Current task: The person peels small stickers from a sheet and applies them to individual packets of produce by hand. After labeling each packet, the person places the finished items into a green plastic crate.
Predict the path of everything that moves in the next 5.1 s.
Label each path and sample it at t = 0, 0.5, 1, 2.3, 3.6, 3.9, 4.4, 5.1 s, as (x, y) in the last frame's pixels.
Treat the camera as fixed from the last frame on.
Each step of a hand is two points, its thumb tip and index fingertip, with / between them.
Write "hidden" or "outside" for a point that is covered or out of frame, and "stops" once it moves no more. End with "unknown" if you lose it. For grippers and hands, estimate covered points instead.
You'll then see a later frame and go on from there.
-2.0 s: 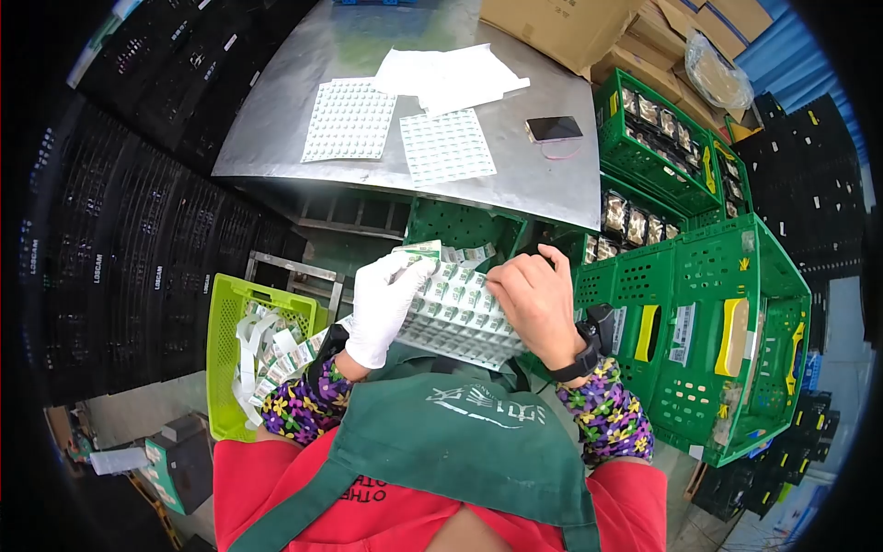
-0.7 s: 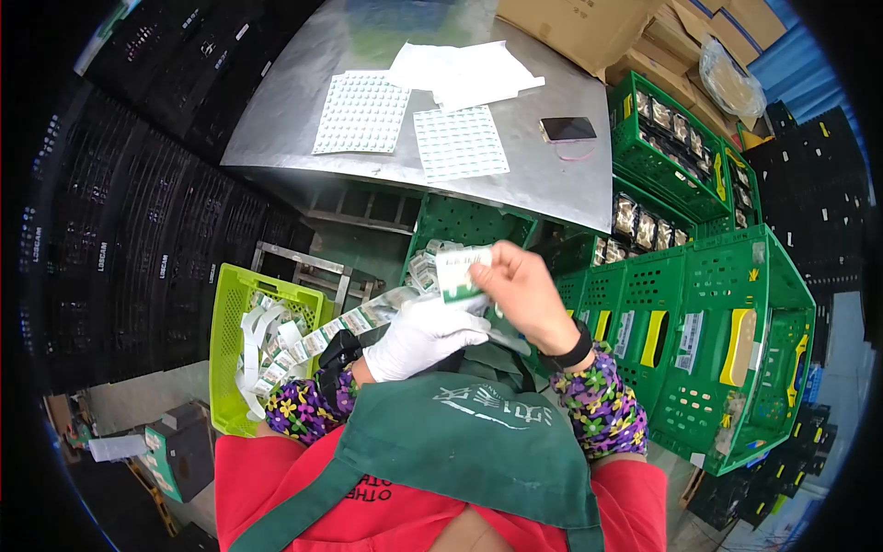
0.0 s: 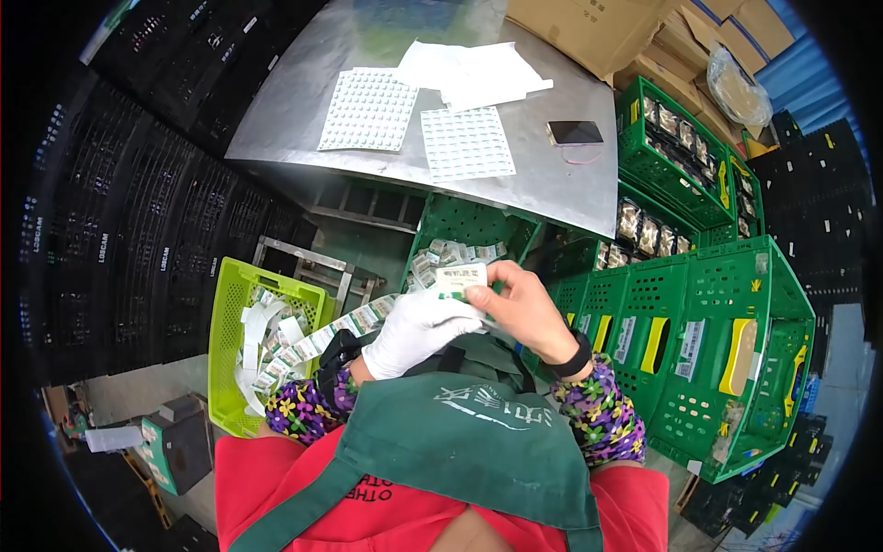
sheet of small green-and-white stickers: (495, 339) (486, 325) (468, 304) (491, 331) (505, 352) (493, 330) (503, 342) (494, 326)
long strip of green-and-white produce labels: (459, 282) (457, 285) (430, 260) (462, 276) (478, 271) (455, 277) (466, 284) (458, 286)
left hand: (471, 323)/(473, 309) (469, 321)/(471, 307) (450, 298)/(456, 282) (474, 317)/(481, 307) (482, 339)/(487, 328) (472, 325)/(473, 307) (476, 337)/(484, 322) (468, 326)/(474, 310)
right hand: (468, 293)/(477, 289) (490, 275)/(488, 256) (499, 301)/(505, 278) (484, 271)/(486, 275) (496, 242)/(499, 259) (498, 266)/(498, 249) (476, 277)/(471, 285) (499, 281)/(493, 262)

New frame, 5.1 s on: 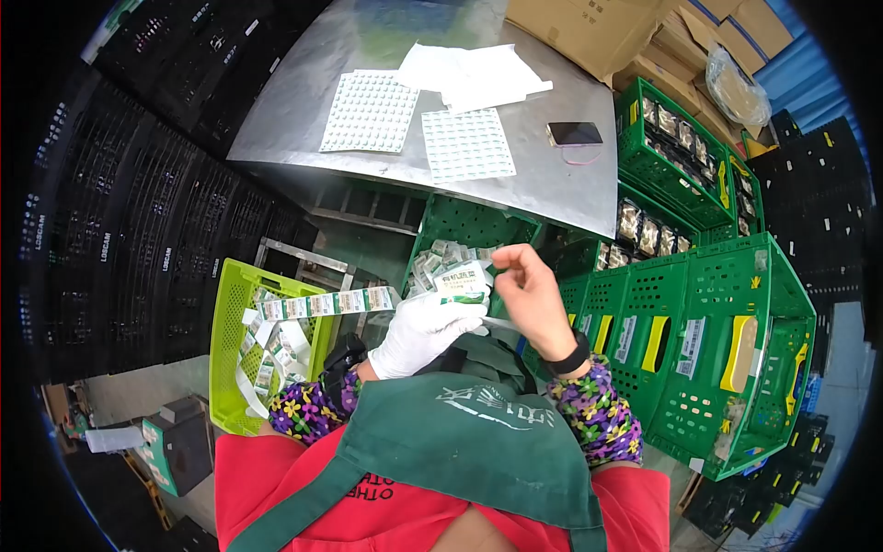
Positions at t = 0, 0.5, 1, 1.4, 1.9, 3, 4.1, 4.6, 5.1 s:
sheet of small green-and-white stickers: (497, 324) (456, 313) (468, 318) (493, 349) (472, 317) hidden (485, 304) (489, 301) (484, 294)
long strip of green-and-white produce labels: (461, 284) (423, 258) (446, 267) (456, 279) (449, 266) (459, 286) (404, 249) (419, 246) (423, 244)
left hand: (471, 324)/(476, 308) (435, 276)/(439, 269) (458, 289)/(462, 282) (472, 317)/(476, 308) (463, 304)/(468, 290) (474, 322)/(489, 305) (416, 250)/(422, 252) (423, 255)/(429, 245) (424, 250)/(430, 247)
right hand: (501, 280)/(495, 261) (503, 300)/(516, 292) (489, 286)/(500, 284) (471, 269)/(474, 275) (490, 264)/(489, 271) (481, 277)/(496, 279) (562, 276)/(563, 290) (566, 270)/(563, 278) (572, 272)/(580, 267)

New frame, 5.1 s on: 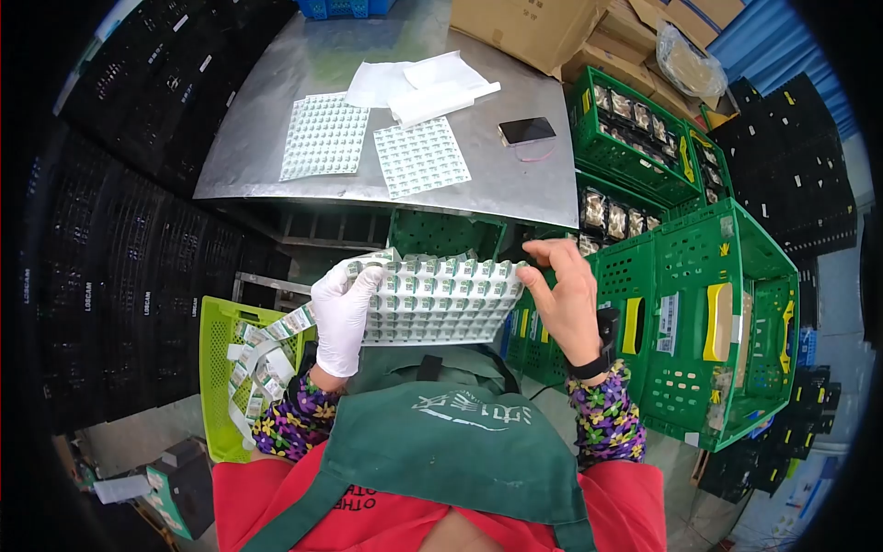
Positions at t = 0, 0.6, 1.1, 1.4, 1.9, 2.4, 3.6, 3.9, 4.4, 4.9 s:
sheet of small green-and-white stickers: (439, 299) (452, 313) (460, 337) (465, 341) (473, 349) (449, 332) (473, 344) (452, 320) (429, 301) (435, 308)
long strip of green-and-white produce labels: (375, 259) (404, 262) (425, 274) (422, 277) (446, 270) (418, 287) (431, 278) (423, 285) (382, 266) (391, 266)
left hand: (376, 265)/(383, 261) (416, 302)/(424, 290) (436, 329)/(441, 317) (435, 323)/(441, 310) (448, 346)/(451, 334) (437, 327)/(438, 311) (446, 340)/(450, 326) (440, 330)/(444, 317) (396, 285)/(402, 271) (404, 276)/(407, 270)
right hand: (523, 266)/(532, 261) (504, 249)/(497, 251) (480, 219)/(481, 228) (439, 282)/(451, 291) (466, 236)/(466, 245) (436, 288)/(453, 273) (447, 261)/(449, 270) (445, 272)/(447, 247) (477, 301)/(483, 275) (473, 292)/(471, 272)

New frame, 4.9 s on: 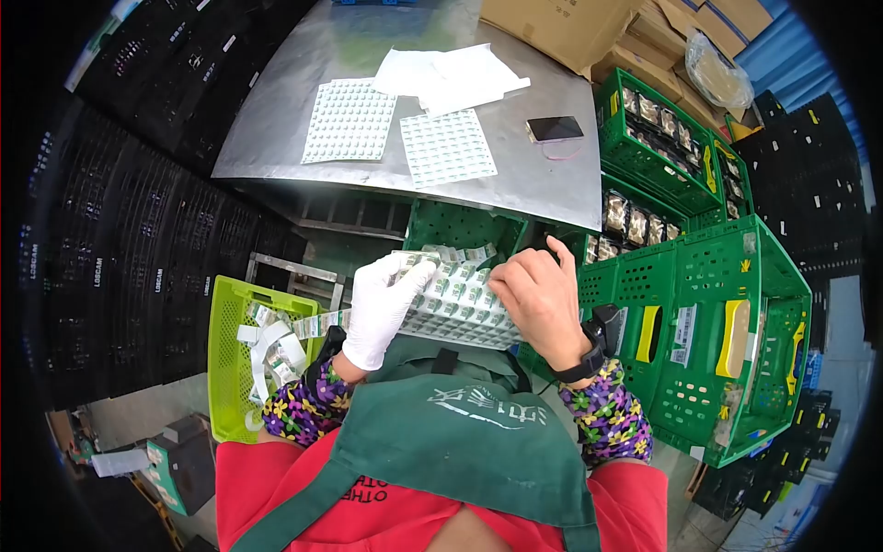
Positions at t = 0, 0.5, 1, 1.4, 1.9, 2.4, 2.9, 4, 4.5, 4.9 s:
sheet of small green-and-white stickers: (459, 304) (451, 314) (483, 339) (488, 344) (459, 326) (489, 351) (460, 326) (455, 303) (453, 312) (484, 339)
long strip of green-and-white produce labels: (417, 258) (414, 248) (468, 264) (455, 288) (435, 270) (470, 264) (441, 274) (413, 263) (428, 261) (444, 284)
left hand: (429, 270)/(433, 263) (431, 276)/(437, 265) (455, 328)/(461, 317) (463, 331)/(470, 319) (452, 317)/(458, 302) (459, 337)/(465, 324) (449, 318)/(453, 303) (426, 293)/(434, 277) (442, 286)/(443, 277) (457, 326)/(465, 320)
right hand: (498, 289)/(499, 270) (510, 260)/(515, 260) (501, 213)/(503, 222) (467, 256)/(467, 263) (457, 282)/(469, 289) (492, 231)/(491, 234) (461, 284)/(475, 258) (501, 294)/(509, 271) (475, 291)/(479, 273) (467, 269)/(470, 272)

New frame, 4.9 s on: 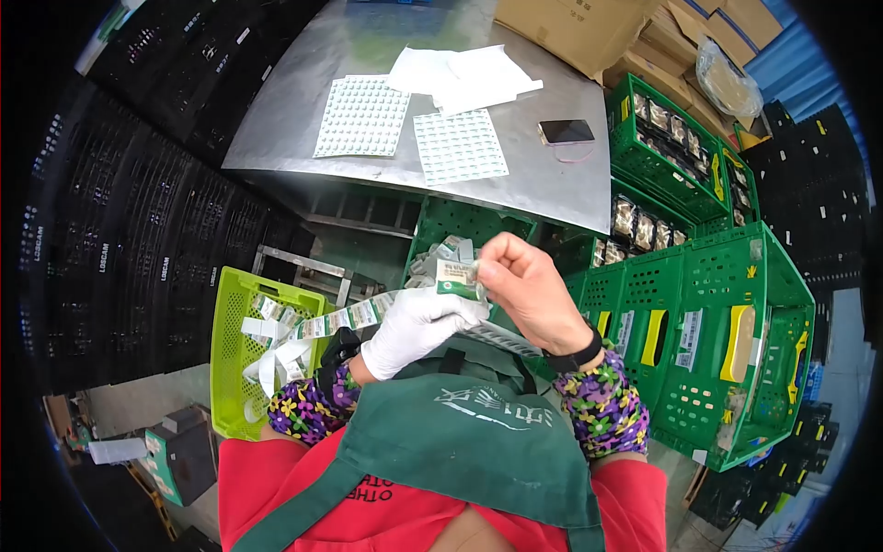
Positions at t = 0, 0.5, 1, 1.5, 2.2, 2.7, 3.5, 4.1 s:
sheet of small green-and-white stickers: (495, 335) (485, 319) (493, 329) (480, 329) (463, 328) (478, 318) (465, 326) (475, 319)
long strip of green-and-white produce labels: (458, 279) (444, 280) (466, 270) (443, 284) (423, 272) (445, 272) (448, 276) (448, 283)
left hand: (469, 321)/(477, 315) (455, 317)/(461, 305) (473, 336)/(478, 325) (462, 324)/(471, 308) (442, 290)/(447, 280) (453, 307)/(468, 296) (456, 316)/(465, 300) (462, 319)/(468, 303)
right hand: (483, 263)/(485, 267) (478, 269)/(480, 274) (477, 255)/(482, 265) (462, 282)/(465, 266) (488, 295)/(496, 290) (486, 256)/(488, 262) (466, 276)/(477, 281) (468, 273)/(476, 257)

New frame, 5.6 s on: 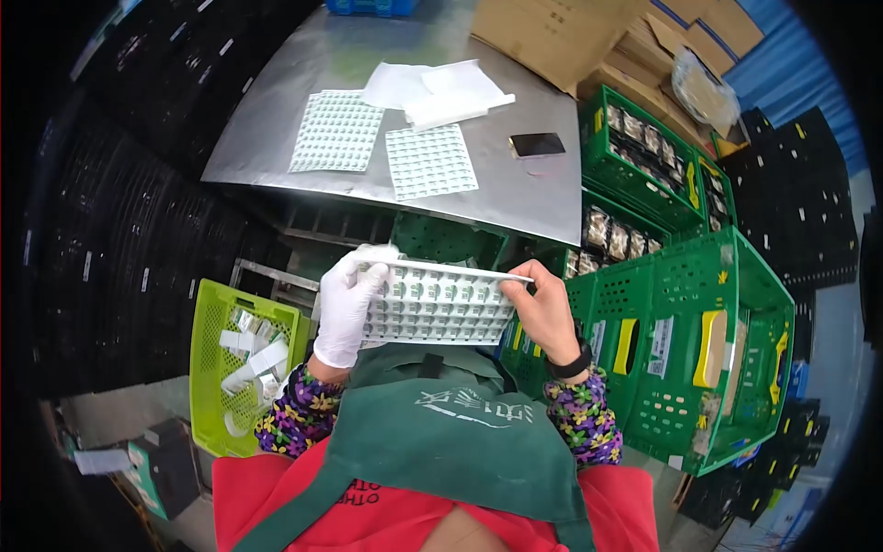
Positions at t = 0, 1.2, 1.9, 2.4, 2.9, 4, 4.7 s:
sheet of small green-and-white stickers: (439, 302) (461, 303) (456, 322) (460, 304) (465, 332) hidden (451, 317)
long strip of green-and-white produce labels: (378, 253) (410, 256) (423, 278) (429, 278) (425, 271) (414, 294) (417, 288)
left hand: (385, 259)/(392, 252) (415, 289)/(424, 281) (431, 321)/(438, 307) (435, 321)/(447, 307) (433, 332)/(440, 319) stops
right hand: (503, 280)/(512, 281) (511, 245)/(512, 248) (467, 251)/(470, 261) (462, 256)/(482, 270) (467, 250)/(466, 239) (433, 285)/(430, 263) (453, 291)/(460, 287)

